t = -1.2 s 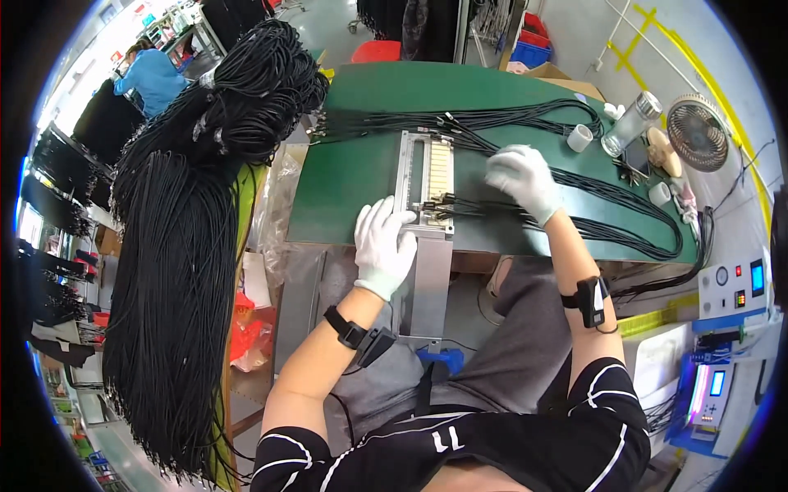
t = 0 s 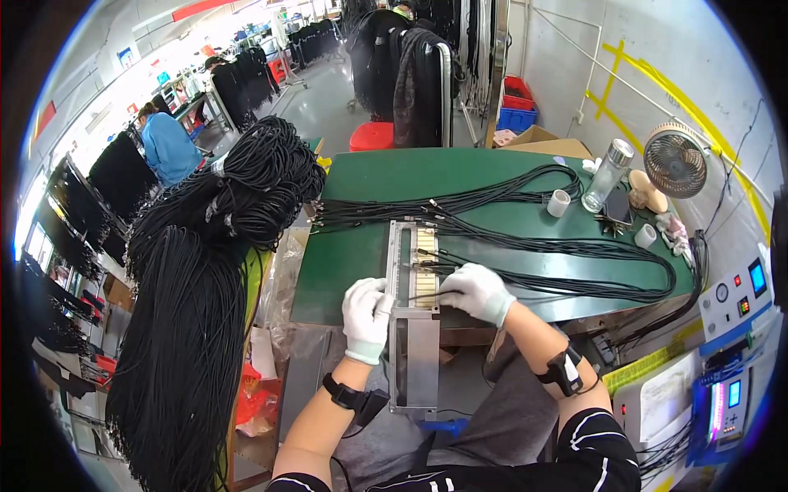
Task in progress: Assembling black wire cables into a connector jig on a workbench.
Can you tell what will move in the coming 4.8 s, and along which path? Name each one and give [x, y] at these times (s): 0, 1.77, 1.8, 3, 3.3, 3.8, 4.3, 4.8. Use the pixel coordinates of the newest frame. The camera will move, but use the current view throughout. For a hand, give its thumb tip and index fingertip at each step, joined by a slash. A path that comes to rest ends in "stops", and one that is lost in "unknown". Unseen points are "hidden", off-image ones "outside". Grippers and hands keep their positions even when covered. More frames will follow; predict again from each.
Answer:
black cable: [462, 293] [447, 299] stops
black cable: hidden [457, 266] [458, 267] [450, 286] [440, 286] [438, 293] [447, 292] [447, 292]
left hand: [391, 297]/[386, 298] [424, 313]/[420, 300] [424, 313]/[420, 300] [388, 284]/[385, 287] [382, 283]/[380, 282] [399, 290]/[398, 282] [421, 304]/[418, 293] [400, 284]/[395, 282]
right hand: [440, 303]/[441, 294] [453, 274]/[459, 269] [453, 275]/[459, 270] [443, 294]/[444, 288] [446, 288]/[446, 283] [447, 294]/[445, 290] [455, 266]/[459, 260] [449, 276]/[451, 271]

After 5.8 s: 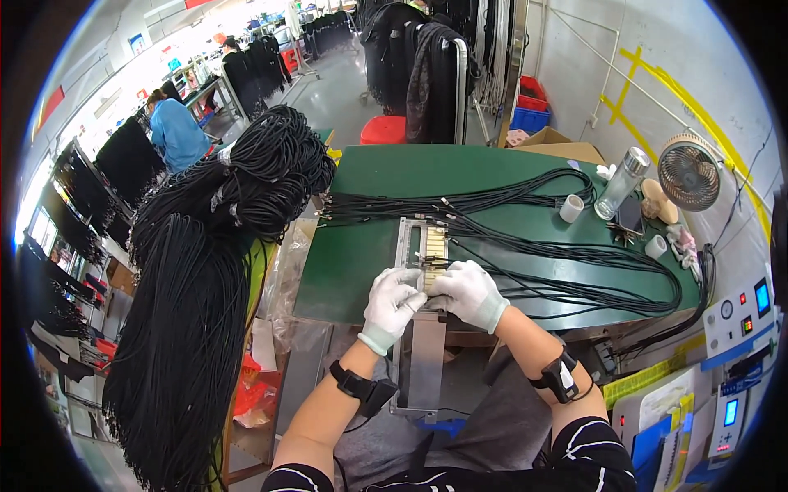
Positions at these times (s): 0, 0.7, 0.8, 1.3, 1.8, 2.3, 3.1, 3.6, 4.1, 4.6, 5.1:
black cable: [448, 289] [442, 288] [438, 291] [460, 287] [462, 286] [459, 287] [465, 292] stops
black cable: hidden hidden hidden hidden hidden hidden [464, 261] [460, 283] stops
left hand: [421, 299]/[416, 300] [408, 294]/[411, 298] [407, 292]/[411, 297] [401, 281]/[394, 281] [393, 282]/[394, 281] [430, 299]/[426, 286] [410, 277]/[406, 273] [422, 288]/[412, 289] [397, 273]/[395, 270] [394, 272]/[396, 271] [426, 287]/[421, 276]
right hand: [430, 308]/[430, 295] [420, 303]/[423, 289] [419, 303]/[423, 289] [448, 288]/[452, 281] [452, 288]/[455, 284] [447, 287]/[451, 281] [461, 266]/[462, 258] [439, 294]/[441, 285] [452, 278]/[454, 274] [450, 279]/[454, 276] [444, 279]/[447, 275]

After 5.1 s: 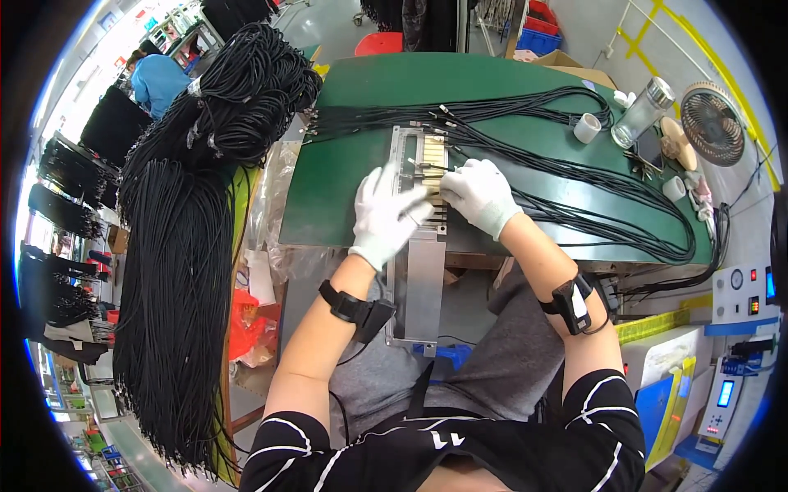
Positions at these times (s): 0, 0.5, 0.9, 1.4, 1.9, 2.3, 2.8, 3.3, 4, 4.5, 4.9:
black cable: hidden [475, 173] [475, 186] [471, 183] [465, 192] [463, 192] [462, 193] [472, 210] stops
black cable: hidden hidden hidden hidden [462, 186] [462, 185] [460, 185] [463, 179] [441, 192] [453, 181] [455, 185]
left hand: [422, 204]/[417, 192] [407, 195]/[398, 183] [408, 191]/[400, 186] [387, 180]/[380, 183] [382, 185]/[381, 182] [393, 183]/[393, 184] [405, 190]/[405, 186] [421, 197]/[414, 185] [414, 190]/[406, 191] [391, 181]/[384, 183] [392, 178]/[386, 182]
right hand: [443, 196]/[447, 190] [459, 179]/[464, 172] [450, 189]/[456, 180] [447, 197]/[452, 191] [455, 193]/[459, 190] [456, 191]/[461, 189] [451, 186]/[453, 183] [453, 180]/[461, 173] [420, 200]/[423, 189] [442, 190]/[444, 182] [450, 184]/[455, 182]

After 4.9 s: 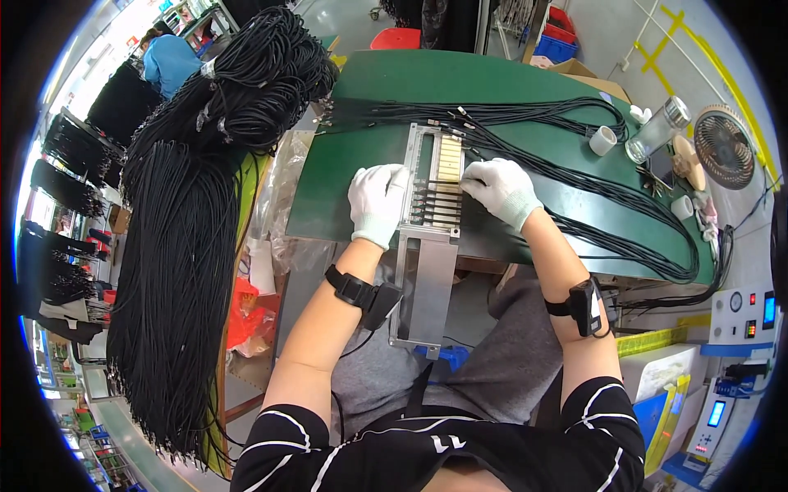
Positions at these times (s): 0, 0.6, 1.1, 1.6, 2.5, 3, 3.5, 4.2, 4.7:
black cable: [477, 184] [494, 201] stops
black cable: hidden [497, 161] [479, 189] [489, 182] [491, 192] [490, 191] [492, 198] stops
left hand: [406, 172]/[399, 176] [442, 201]/[442, 189] [437, 189]/[428, 186] [410, 179]/[402, 178] [417, 178]/[418, 180] [449, 203]/[446, 189] [442, 184]/[434, 177] [417, 176]/[410, 183] [415, 171]/[408, 176]
right hand: [464, 183]/[469, 181] [487, 158]/[496, 154] [464, 196]/[470, 186] [471, 192]/[475, 183] [479, 194]/[483, 191] [475, 191]/[479, 185] [479, 175]/[482, 165] [465, 188]/[466, 176] [468, 187]/[465, 177]

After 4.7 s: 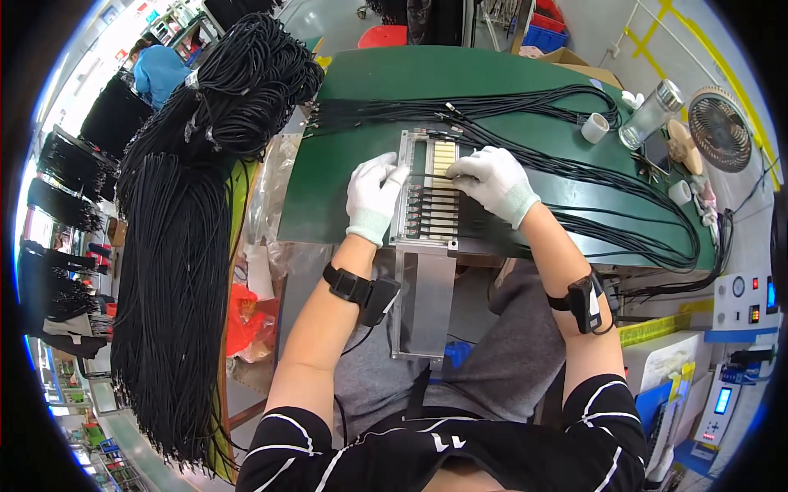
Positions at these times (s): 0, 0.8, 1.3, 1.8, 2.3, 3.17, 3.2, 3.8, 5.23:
black cable: hidden hidden [487, 147] [451, 176] [470, 168] [479, 174] stops
black cable: hidden hidden hidden hidden hidden [483, 149] [485, 149] [455, 171] [475, 166]
left hand: [404, 169]/[398, 175] [424, 181]/[420, 170] [437, 193]/[435, 181] [427, 177]/[418, 173] [399, 165]/[397, 166] [443, 191]/[440, 175] [443, 190]/[439, 175] [424, 170]/[417, 166] [423, 167]/[419, 157]
right hand: [458, 183]/[455, 173] [463, 185]/[463, 179] [483, 147]/[490, 144] [437, 180]/[440, 173] [460, 173]/[462, 169] [477, 149]/[484, 144] [479, 150]/[485, 145] [438, 186]/[441, 169] [467, 169]/[466, 163]

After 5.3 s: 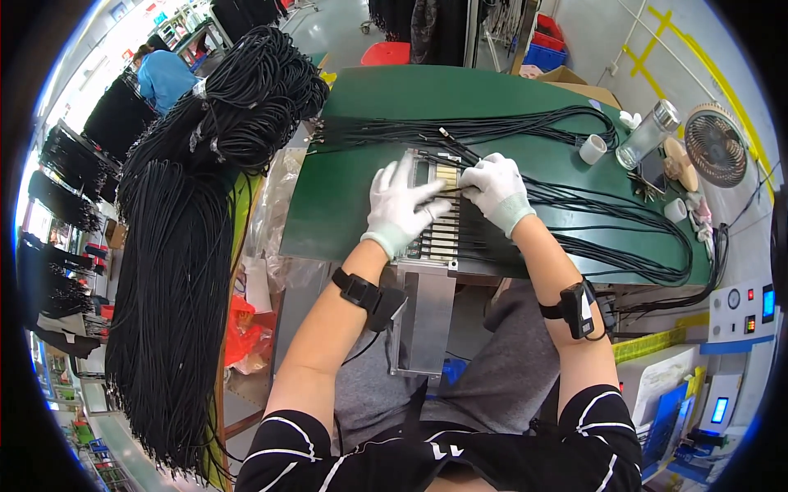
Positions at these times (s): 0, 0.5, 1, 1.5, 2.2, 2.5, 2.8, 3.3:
black cable: hidden [489, 167] [465, 180] [479, 177] [477, 184] stops
black cable: hidden hidden hidden hidden [478, 167] [485, 167] [457, 186] [475, 174]
left hand: [436, 194]/[432, 180] [442, 203]/[436, 184] [423, 181]/[415, 180] [402, 173]/[399, 173] [442, 198]/[440, 182] [416, 174]/[412, 170] [432, 182]/[422, 179] [411, 170]/[402, 174]
right hand: [465, 190]/[466, 184] [477, 168]/[482, 163] [446, 190]/[448, 178] [466, 182]/[468, 179] [469, 168]/[474, 165] [476, 171]/[482, 166] [435, 197]/[438, 184] [461, 183]/[464, 174]

